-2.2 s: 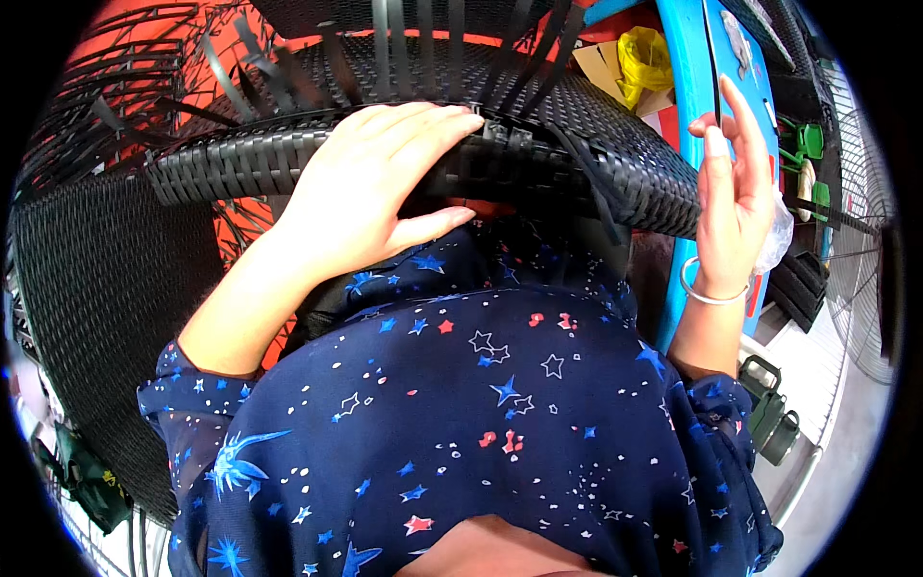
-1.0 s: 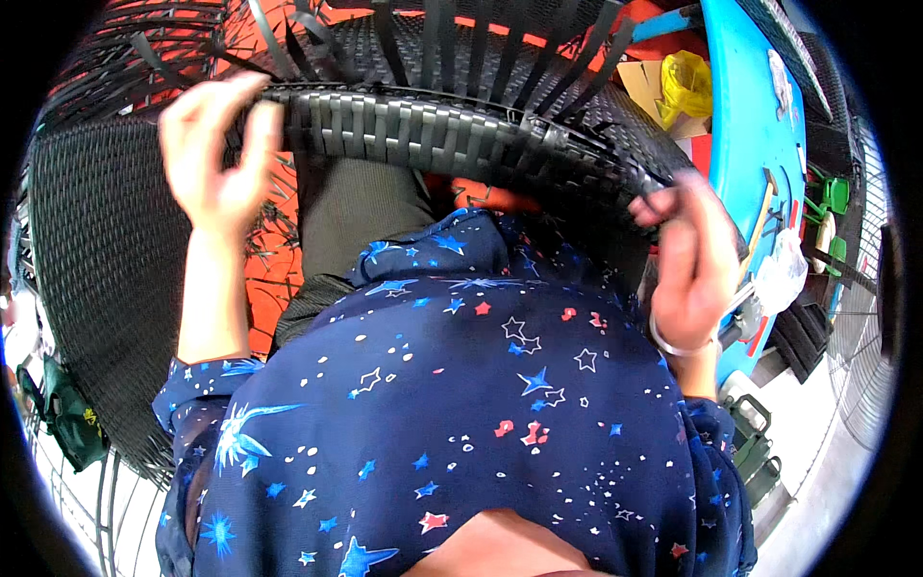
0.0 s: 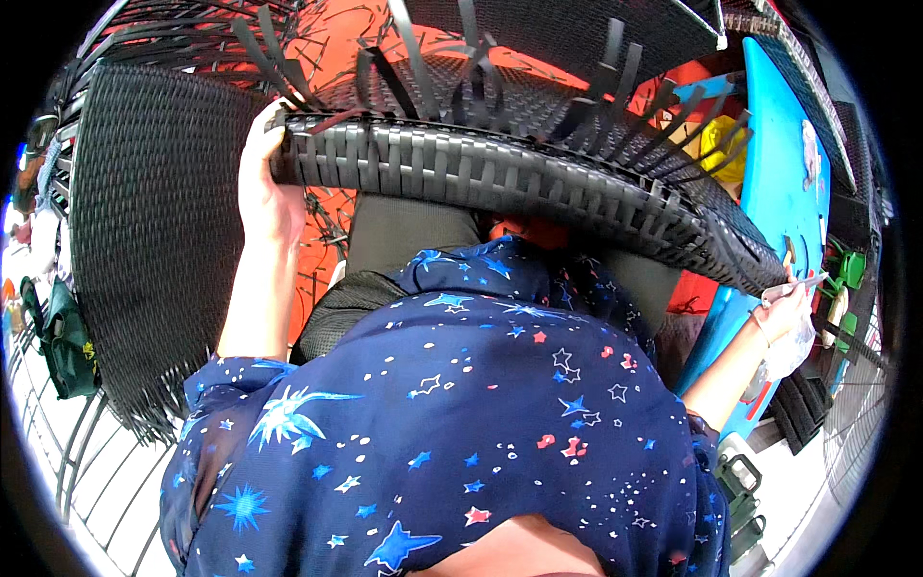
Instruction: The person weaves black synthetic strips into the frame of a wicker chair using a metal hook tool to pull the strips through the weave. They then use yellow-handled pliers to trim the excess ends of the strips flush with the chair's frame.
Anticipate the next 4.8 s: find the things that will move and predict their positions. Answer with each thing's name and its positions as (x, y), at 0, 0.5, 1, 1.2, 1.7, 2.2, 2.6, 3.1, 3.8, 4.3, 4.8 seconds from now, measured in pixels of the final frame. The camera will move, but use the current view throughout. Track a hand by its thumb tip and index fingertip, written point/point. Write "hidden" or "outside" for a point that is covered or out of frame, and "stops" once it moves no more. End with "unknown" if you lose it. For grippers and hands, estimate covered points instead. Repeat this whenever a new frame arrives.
black woven wicker chair panel: (505, 151) (541, 157) (535, 152) (542, 155) (546, 168) (552, 169) (574, 175) (575, 167) stops
metal hook weaving tool: (793, 287) (797, 306) (696, 242) (667, 233) (707, 226) (717, 233) (709, 222) (691, 210) (695, 203) (691, 199) (665, 214)
left hand: (269, 129)/(288, 97) (305, 124)/(306, 98) (341, 95)/(359, 65) (315, 72)/(344, 71) (289, 125)/(297, 89) (290, 129)/(286, 100) (456, 240)/(465, 202) (483, 183)/(536, 118) (498, 174)/(545, 127) (500, 183)/(551, 135) (497, 182)/(549, 130)
right hand: (801, 287)/(796, 273) (806, 304)/(806, 294) (725, 302)/(714, 254) (720, 296)/(705, 245) (766, 278)/(750, 240) (764, 267)/(751, 237) (751, 249)/(745, 224) (725, 255)/(726, 226) (736, 228)/(732, 203) (726, 224)/(717, 196) (701, 268)/(697, 244)

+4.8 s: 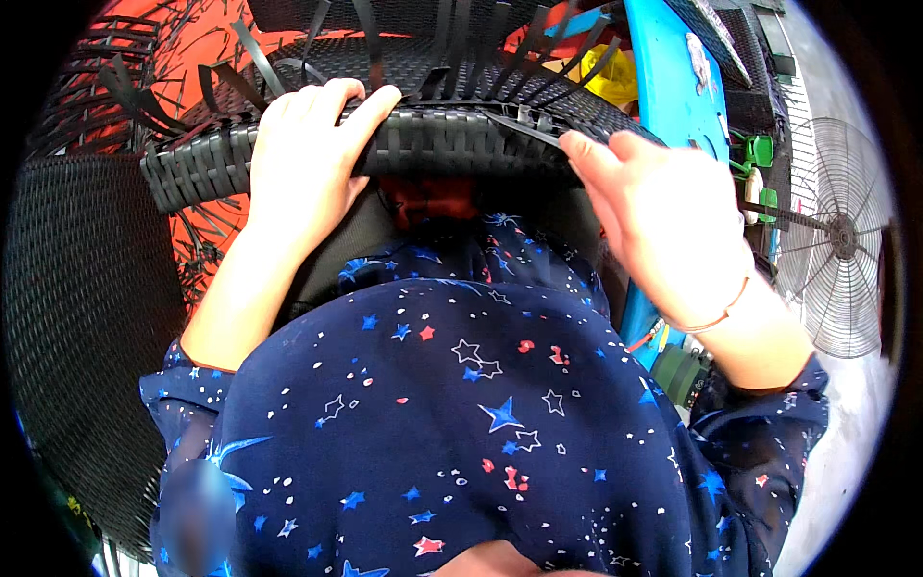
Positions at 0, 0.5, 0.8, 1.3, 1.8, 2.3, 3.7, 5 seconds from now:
metal hook weaving tool: (539, 136) (497, 133) (554, 151) (529, 125) (560, 139) (576, 121) (545, 122) (545, 198)
right hand: (596, 179)/(585, 156) (528, 193)/(515, 147) (604, 203)/(586, 169) (573, 167)/(553, 135) (613, 181)/(595, 152) (635, 139)/(616, 115) (590, 148)/(591, 126) (559, 236)/(555, 210)

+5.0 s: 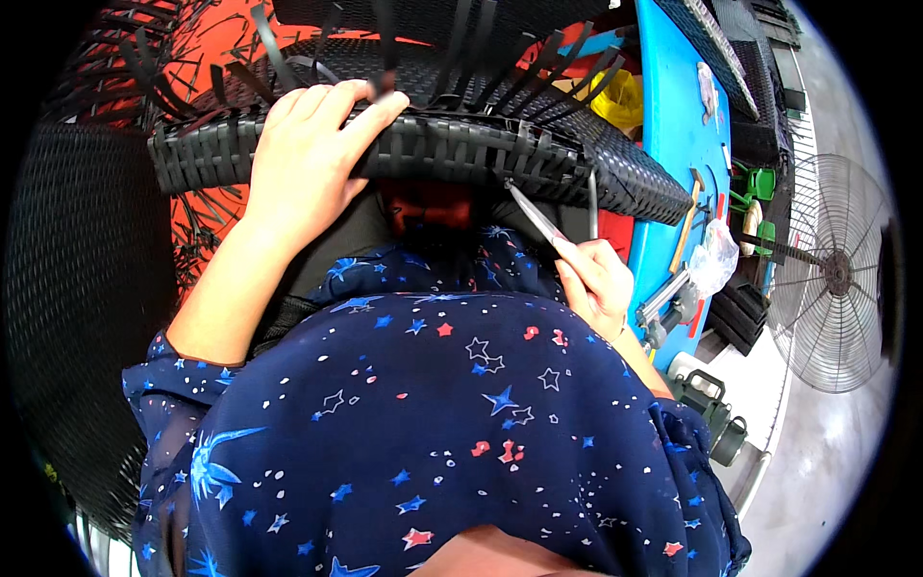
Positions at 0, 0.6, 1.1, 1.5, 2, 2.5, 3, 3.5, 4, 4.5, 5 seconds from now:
black woven wicker chair panel: (433, 124) (445, 122) (447, 128) (422, 136) (425, 137) (431, 132) (470, 149) (393, 112) (439, 110) (431, 123) (430, 118)
metal hook weaving tool: (544, 225) (561, 147) (571, 151) (541, 169) (519, 199) (556, 144) (577, 172) (579, 156) (578, 151) (586, 145) (594, 151)
left hand: (357, 161)/(395, 99) (357, 157)/(404, 93) (344, 173)/(392, 98) (335, 180)/(371, 104) (384, 155)/(385, 85) (395, 183)/(415, 97) (415, 183)/(424, 133) (446, 219)/(482, 195) (470, 204)/(497, 184) (469, 205)/(476, 193) (469, 201)/(468, 191)
right hand: (554, 263)/(553, 237) (613, 186)/(602, 158) (631, 184)/(612, 156) (600, 207)/(577, 175) (576, 238)/(558, 210) (619, 176)/(591, 145) (639, 215)/(609, 178) (637, 191)/(613, 161) (628, 191)/(611, 159) (631, 177)/(614, 156) (638, 180)/(623, 157)

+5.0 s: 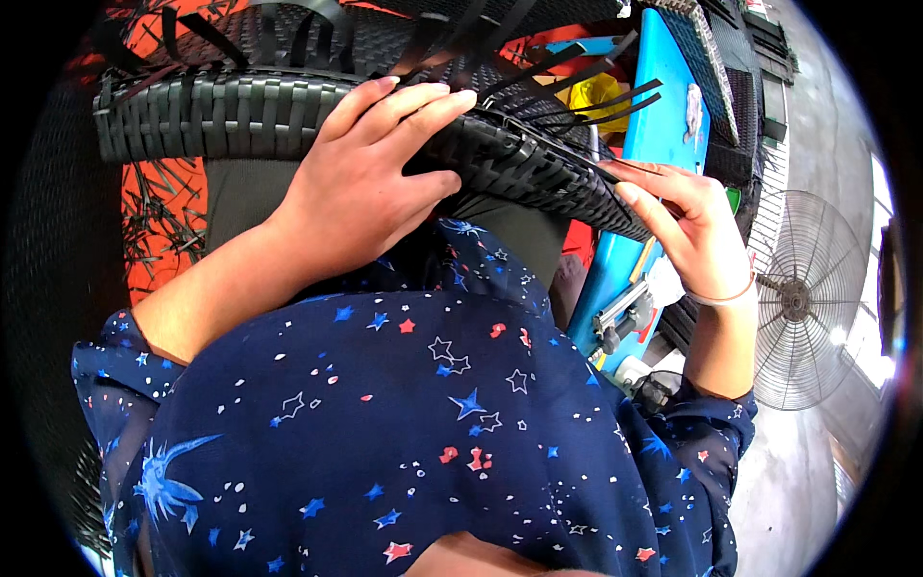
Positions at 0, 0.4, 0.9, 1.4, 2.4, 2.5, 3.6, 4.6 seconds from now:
black woven wicker chair panel: (404, 98) (416, 92) (429, 114) (451, 116) (408, 111) (405, 112) (421, 101) (409, 96)
metal hook weaving tool: (577, 156) (570, 157) (535, 155) (569, 166) (550, 141) (551, 140) (555, 139) (520, 155)
left hand: (434, 195)/(435, 184) (424, 196)/(429, 184) (398, 193)/(408, 181) (378, 162)/(407, 113) (401, 177)/(448, 162) (402, 177)/(449, 163) (344, 157)/(418, 65) (329, 153)/(400, 76)
right hand: (621, 193)/(607, 166) (630, 197)/(613, 168) (577, 201)/(573, 174) (626, 207)/(617, 175) (605, 172)/(598, 148) (604, 169)/(596, 147) (610, 168)/(592, 145) (550, 219)/(539, 178)

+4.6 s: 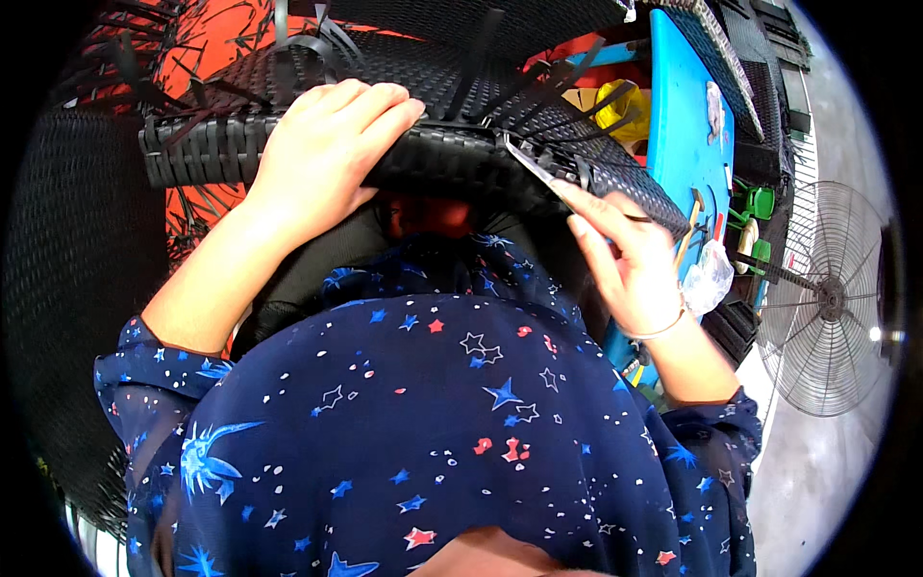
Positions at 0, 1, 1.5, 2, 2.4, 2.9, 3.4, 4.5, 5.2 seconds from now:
metal hook weaving tool: (538, 170) (541, 165) (562, 128) (538, 152) (524, 152) (491, 198) (533, 147) (560, 123) (561, 135)
left hand: (366, 176)/(422, 104) (368, 172)/(424, 101) (369, 170)/(427, 101) (368, 173)/(418, 104) (374, 151)/(425, 92) (367, 159)/(415, 96) (384, 162)/(430, 99) (355, 180)/(394, 107) (361, 181)/(404, 109)
right hand: (569, 228)/(556, 190) (590, 207)/(578, 178) (601, 143)/(582, 123) (583, 167)/(575, 150) (554, 197)/(548, 170) (516, 234)/(506, 205) (578, 182)/(570, 157) (611, 137)/(593, 119) (601, 150)/(589, 125)

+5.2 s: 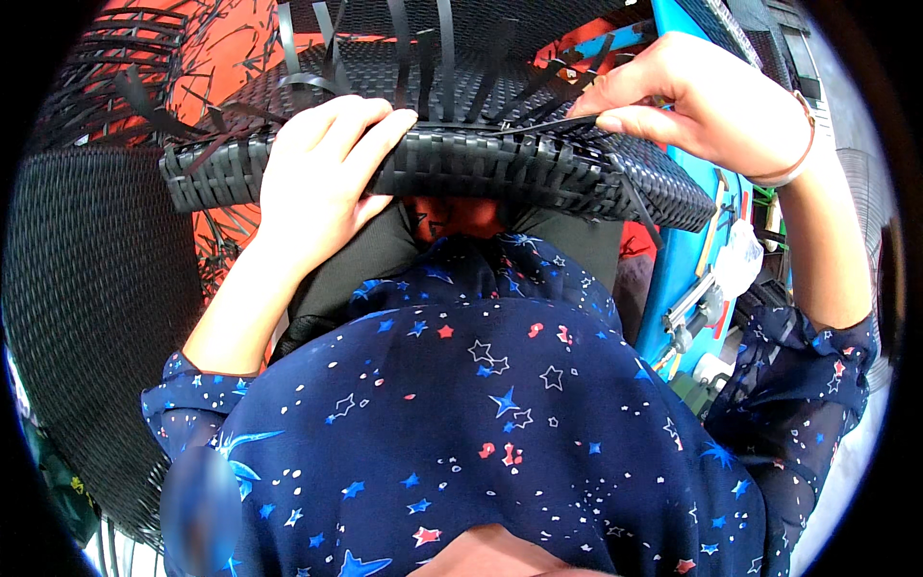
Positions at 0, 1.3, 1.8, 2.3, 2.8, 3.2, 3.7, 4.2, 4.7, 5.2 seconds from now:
metal hook weaving tool: (562, 123) (557, 122) (554, 120) (555, 121) (539, 110) (526, 139) (507, 149) (573, 119) (541, 152) (545, 115)
left hand: (378, 188)/(409, 115) (377, 184)/(409, 113) (376, 186)/(410, 114) (376, 185)/(411, 113) (375, 186)/(407, 115) (379, 185)/(405, 116) (384, 165)/(408, 103) (374, 179)/(399, 110) (373, 183)/(398, 113) (380, 180)/(405, 111)
right hand: (603, 132)/(589, 109) (599, 127)/(582, 107) (597, 126)/(580, 104) (597, 126)/(583, 104) (576, 111)/(575, 101) (574, 157)/(569, 139) (528, 194)/(523, 161) (573, 151)/(559, 123) (600, 185)/(581, 159) (594, 115)/(574, 98)

